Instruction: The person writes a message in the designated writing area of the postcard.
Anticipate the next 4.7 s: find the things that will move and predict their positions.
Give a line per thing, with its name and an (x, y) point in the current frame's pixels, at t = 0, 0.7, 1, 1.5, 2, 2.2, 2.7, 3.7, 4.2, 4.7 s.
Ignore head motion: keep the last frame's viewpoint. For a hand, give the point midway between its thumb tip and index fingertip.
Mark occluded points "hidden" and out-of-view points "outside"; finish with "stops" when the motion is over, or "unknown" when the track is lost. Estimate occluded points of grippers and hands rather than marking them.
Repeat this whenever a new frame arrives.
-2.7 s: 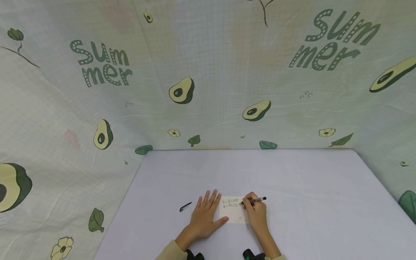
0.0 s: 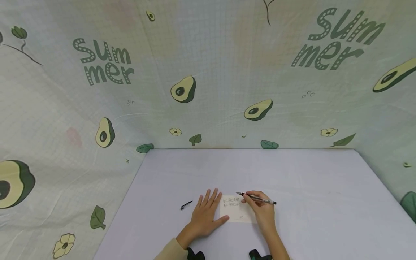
black gel pen: (257, 199) (253, 197) (256, 197) (258, 197) (261, 194) (260, 193) (263, 191) (272, 190) (275, 189) (275, 185)
pen cap with black clip: (186, 205) (186, 205) (186, 205) (186, 205) (186, 205) (186, 205) (186, 205) (186, 204) (186, 203) (194, 191)
right hand: (248, 197) (248, 196) (250, 198) (254, 198) (257, 195) (257, 194) (260, 192) (270, 191) (273, 190) (272, 186)

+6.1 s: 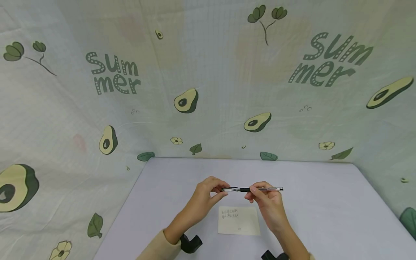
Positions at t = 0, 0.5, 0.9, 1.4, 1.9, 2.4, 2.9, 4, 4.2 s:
black gel pen: (257, 189) (254, 190) (254, 191) (254, 193) (252, 193) (248, 193) (257, 205) (269, 212) (276, 217)
pen cap with black clip: (230, 189) (230, 189) (232, 190) (232, 191) (232, 191) (230, 190) (237, 196) (257, 191) (266, 195)
left hand: (230, 194) (233, 193) (234, 194) (234, 195) (233, 194) (229, 193) (237, 199) (230, 191) (220, 190)
right hand: (253, 191) (250, 193) (250, 194) (249, 195) (249, 195) (261, 189) (260, 204) (270, 215) (277, 219)

